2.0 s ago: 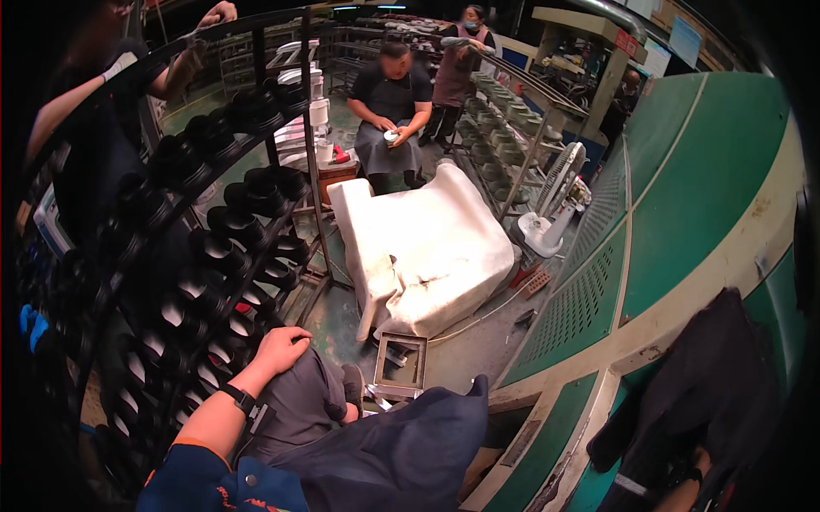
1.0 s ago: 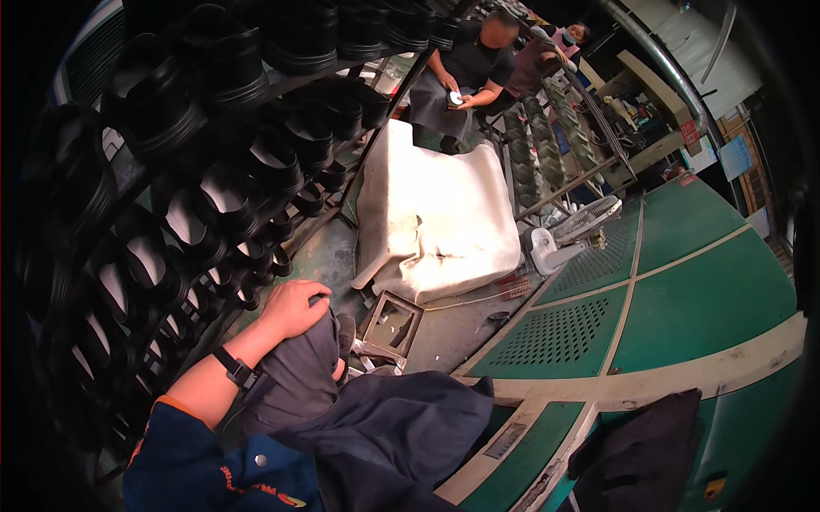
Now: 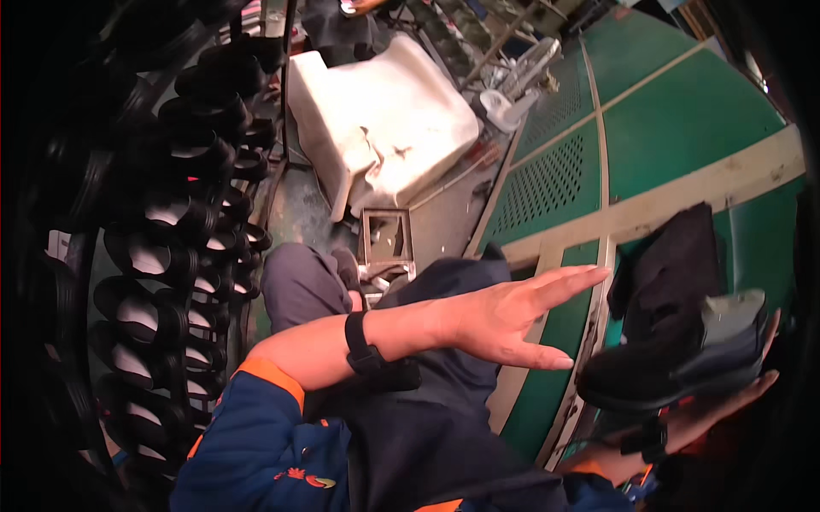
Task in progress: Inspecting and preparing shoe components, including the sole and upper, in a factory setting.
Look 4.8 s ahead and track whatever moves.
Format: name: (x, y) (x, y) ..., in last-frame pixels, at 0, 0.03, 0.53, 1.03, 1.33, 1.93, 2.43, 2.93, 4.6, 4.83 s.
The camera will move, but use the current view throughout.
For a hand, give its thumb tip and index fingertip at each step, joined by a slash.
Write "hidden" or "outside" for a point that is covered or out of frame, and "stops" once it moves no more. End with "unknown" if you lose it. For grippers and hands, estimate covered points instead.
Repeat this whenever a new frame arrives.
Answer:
black slip-on shoe: (666, 362) (652, 356) (417, 311) (405, 322) (408, 325) (406, 338) (410, 318) (440, 284) (416, 331) (456, 311)
pale green shoe last: (730, 314) (722, 297) hidden hidden hidden hidden hidden hidden hidden hidden
left hand: (553, 352)/(592, 266) (557, 369)/(597, 274) (392, 302)/(418, 311) (405, 251)/(392, 240) (419, 244)/(424, 249) (408, 255)/(421, 263) (402, 264)/(413, 274) (407, 307)/(411, 266) (411, 345)/(408, 297) (418, 361)/(424, 276)
right hand: (772, 373)/(763, 320) (769, 343)/(755, 289) (457, 255)/(449, 258) (425, 252)/(411, 249) (426, 259)/(413, 263) (421, 268)/(409, 270) (449, 242)/(426, 250) (472, 229)/(441, 222) (440, 253)/(423, 247) (455, 270)/(429, 265)

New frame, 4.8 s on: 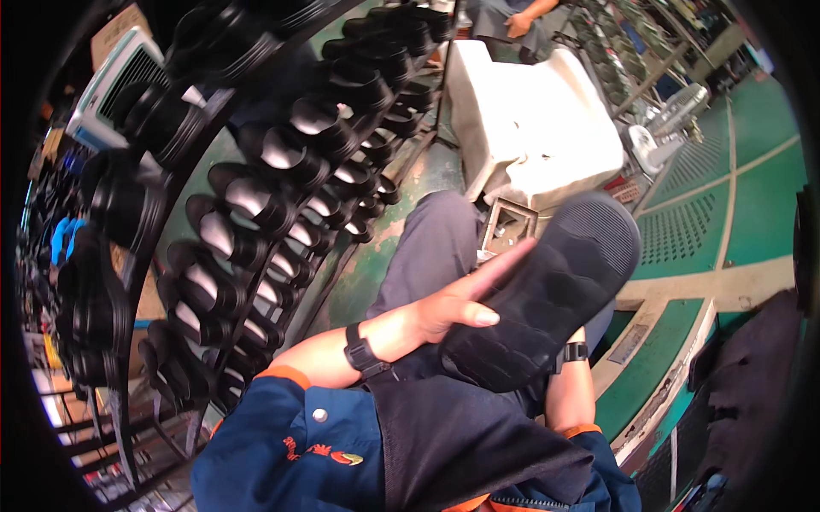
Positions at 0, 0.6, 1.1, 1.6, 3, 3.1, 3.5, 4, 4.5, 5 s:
black slip-on shoe: (545, 292) (412, 181) (495, 181) (465, 174) (354, 228) stops
T-shaped metal hook rod: hidden hidden hidden hidden (481, 246) (478, 249) (476, 256) (505, 259) (491, 191) (462, 183)
left hand: (491, 320)/(524, 250) (409, 238)/(422, 172) (517, 208)/(515, 205) (482, 167)/(482, 162) (371, 292)/(372, 285) (368, 279)/(369, 271) (380, 200)/(385, 187) (410, 144)/(421, 129) (426, 232)/(428, 222) (424, 230)/(432, 222)
right hand: (554, 268)/(531, 257) (553, 168)/(530, 165) (521, 185)/(511, 167) (545, 183)/(525, 181) (487, 258)/(488, 248) (484, 262)/(484, 255) (474, 272)/(479, 269) (543, 260)/(537, 256) (534, 246)/(521, 239) (475, 200)/(473, 200)

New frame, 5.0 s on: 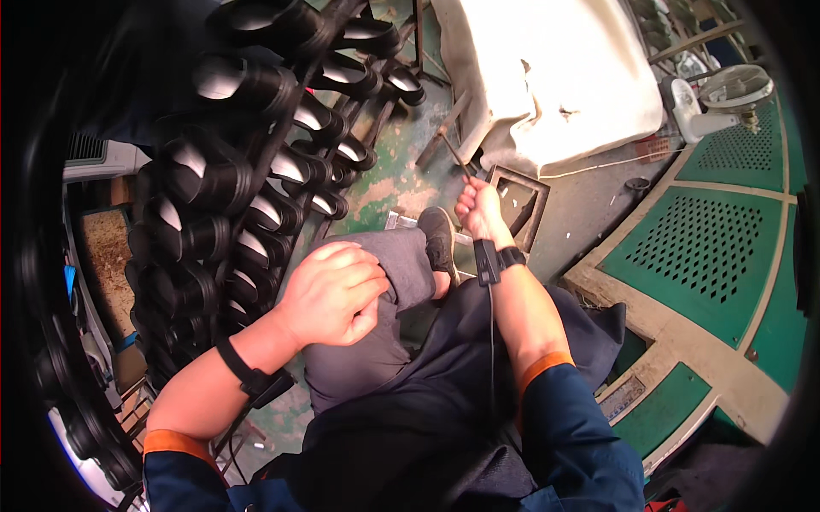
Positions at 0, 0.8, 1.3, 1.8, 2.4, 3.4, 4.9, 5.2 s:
black slip-on shoe: hidden hidden hidden hidden hidden hidden (685, 439) (671, 465)
T-shaped metal hook rod: (455, 155) (450, 131) (478, 243) (484, 253) (490, 249) (498, 246) (493, 285) (493, 285)
left hand: (371, 298)/(383, 285) (400, 307)/(411, 292) (401, 302)/(404, 291) (427, 316)/(429, 307) (433, 313)/(434, 301) (422, 269)/(418, 240) (447, 259)/(446, 238) (448, 285)/(446, 262)
right hand: (472, 179)/(469, 179) (480, 162)/(478, 165) (514, 279)/(512, 272) (503, 288)/(494, 282) (507, 277)/(505, 275) (526, 306)/(531, 283) (702, 431)/(709, 438) (679, 457)/(682, 466)

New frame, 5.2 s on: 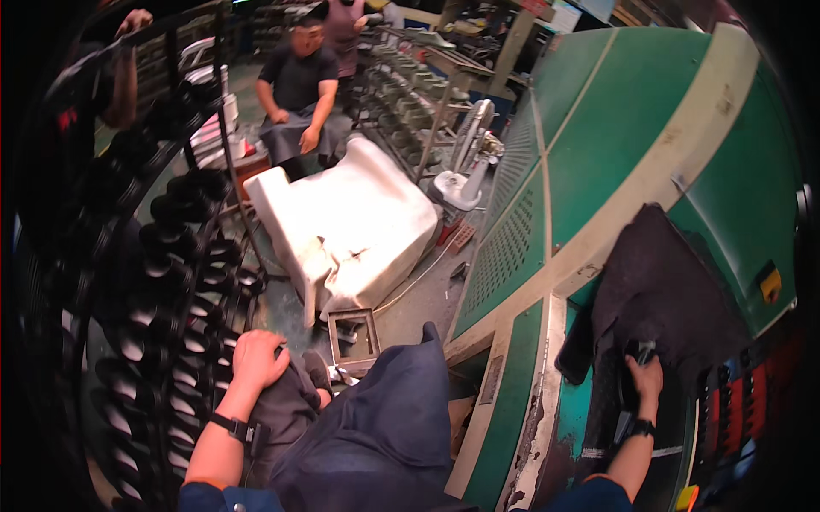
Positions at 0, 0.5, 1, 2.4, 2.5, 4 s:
black slip-on shoe: (635, 371) (623, 414) (573, 417) (352, 417) (354, 419) (338, 393)
left hand: (286, 353)/(282, 344) (341, 366)/(348, 356) (420, 426)/(472, 392) (338, 349)/(349, 359) (340, 349)/(353, 356) (330, 315)/(331, 316)
right hand: (629, 360)/(650, 360) (635, 400)/(638, 395) (657, 389)/(635, 338) (382, 350)/(369, 360) (384, 352)/(370, 361) (355, 327)/(338, 331)

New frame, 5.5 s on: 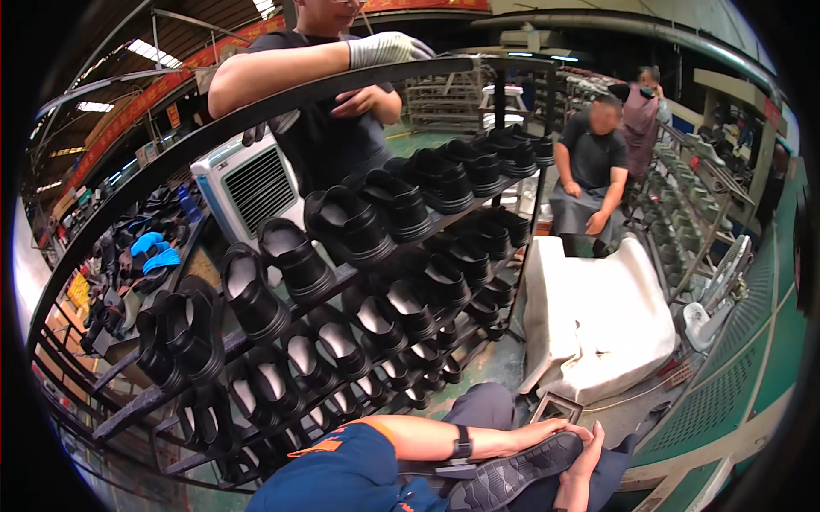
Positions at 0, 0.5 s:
black slip-on shoe: (519, 472) (537, 462)
left hand: (569, 420)/(581, 430) (516, 447)/(537, 460)
right hand: (602, 424)/(570, 431) (614, 418)/(588, 408)

